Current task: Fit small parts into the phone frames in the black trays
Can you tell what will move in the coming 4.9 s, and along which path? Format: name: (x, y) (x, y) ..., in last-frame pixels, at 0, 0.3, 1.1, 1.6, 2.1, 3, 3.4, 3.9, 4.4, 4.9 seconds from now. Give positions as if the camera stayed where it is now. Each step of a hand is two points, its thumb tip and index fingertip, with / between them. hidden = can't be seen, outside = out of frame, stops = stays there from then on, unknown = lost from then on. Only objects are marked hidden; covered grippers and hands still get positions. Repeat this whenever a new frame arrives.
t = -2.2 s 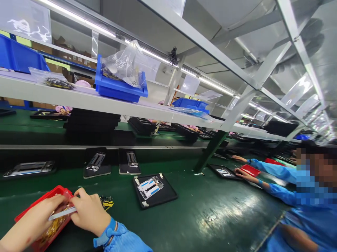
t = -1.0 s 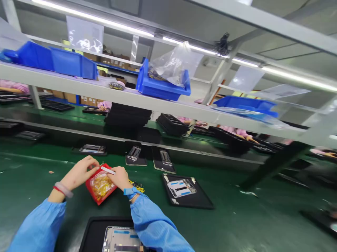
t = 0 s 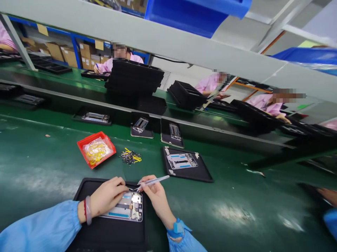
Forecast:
metal tweezers: (155, 181) (151, 186) (149, 188) (149, 188) (166, 186) (146, 186) (145, 185) (144, 187) stops
left hand: (122, 191)/(128, 194) (124, 190)/(129, 194) (125, 190)/(130, 194) (126, 195)/(129, 197) (130, 202)/(131, 196) (122, 188)/(124, 194) (123, 188)/(124, 194) (123, 188)/(124, 195) (119, 193)/(123, 196) (118, 198)/(123, 197)
right hand: (141, 183)/(143, 182) (137, 188)/(141, 189) (135, 187)/(138, 192) (136, 187)/(138, 191) (150, 181)/(152, 184) (134, 186)/(136, 187) (132, 186)/(135, 188) (132, 188)/(133, 189) (131, 187)/(129, 191) (130, 187)/(129, 190)

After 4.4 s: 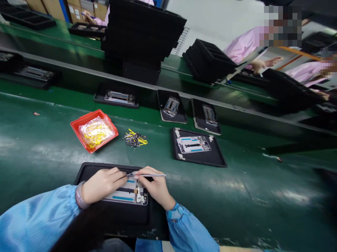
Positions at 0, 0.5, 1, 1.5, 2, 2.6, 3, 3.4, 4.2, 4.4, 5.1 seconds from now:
right hand: (135, 174)/(133, 177) (135, 174)/(134, 176) (137, 173)/(136, 176) (136, 175)/(136, 178) (137, 173)/(138, 176) (137, 173)/(138, 176) (136, 173)/(138, 176) (136, 174)/(137, 178) (140, 174)/(142, 178) (138, 176)/(139, 179) (141, 175)/(133, 177)

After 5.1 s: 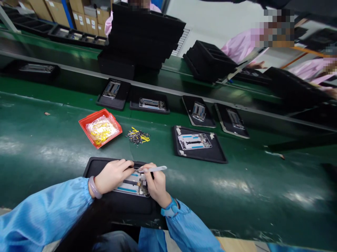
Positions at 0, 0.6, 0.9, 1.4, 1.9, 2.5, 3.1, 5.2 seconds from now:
metal tweezers: (153, 169) (150, 169) (149, 169) (163, 166) (166, 161) (155, 187) (158, 189) (170, 110)
black tray with phone frame: (150, 102) (150, 102) (150, 102) (150, 102) (150, 102) (150, 102) (150, 102) (168, 101)
left hand: (129, 169)/(133, 172) (126, 169)/(133, 171) (124, 169)/(132, 172) (129, 169)/(132, 170) (120, 170)/(132, 170) (126, 170)/(134, 174) (126, 170)/(133, 174) unknown
right hand: (144, 168)/(137, 171) (142, 168)/(136, 171) (142, 168)/(135, 171) (155, 163)/(150, 164) (160, 160)/(155, 159) (154, 188)/(153, 188) (148, 193)/(155, 189) (164, 110)/(165, 108)

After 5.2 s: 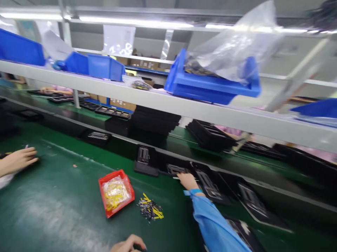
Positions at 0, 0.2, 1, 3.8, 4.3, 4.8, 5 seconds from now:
metal tweezers: (179, 178) (179, 176) hidden hidden hidden hidden (135, 211)
black tray with phone frame: (176, 169) (175, 168) outside hidden hidden hidden outside
right hand: (174, 177)/(174, 175) (180, 175)/(176, 173) outside unknown

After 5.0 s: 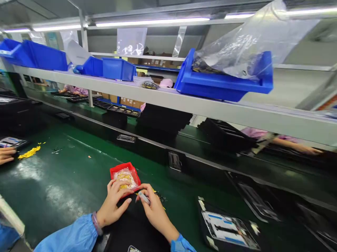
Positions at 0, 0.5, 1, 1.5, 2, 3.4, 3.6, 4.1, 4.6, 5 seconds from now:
metal tweezers: (144, 198) (141, 201) (138, 205) (141, 175) (135, 195) outside outside (171, 248) outside outside
left hand: (127, 196)/(132, 192) (129, 197)/(131, 200) (129, 199)/(133, 201) (123, 187)/(125, 188) (123, 188)/(122, 191) outside outside outside outside outside
right hand: (142, 197)/(137, 190) (140, 201)/(134, 197) (135, 203)/(129, 197) (137, 174)/(135, 179) (126, 193)/(126, 191) outside outside (167, 243)/(163, 246) (198, 251)/outside outside

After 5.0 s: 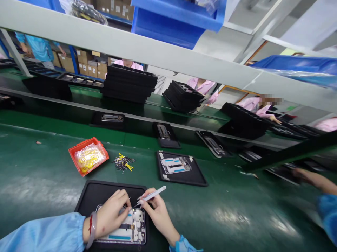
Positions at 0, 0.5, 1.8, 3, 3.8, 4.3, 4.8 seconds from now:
metal tweezers: (152, 195) (151, 198) (149, 206) (145, 202) (143, 204) (142, 203) (146, 201)
left hand: (126, 206)/(129, 211) (126, 206)/(129, 211) (129, 211)/(131, 215) (121, 207)/(124, 211) (121, 208)/(122, 211) (119, 210)/(123, 214) (121, 213)/(122, 215)
right hand: (141, 200)/(142, 198) (138, 201)/(141, 202) (138, 207)/(136, 208) (135, 204)/(136, 202) (130, 205)/(129, 204) stops

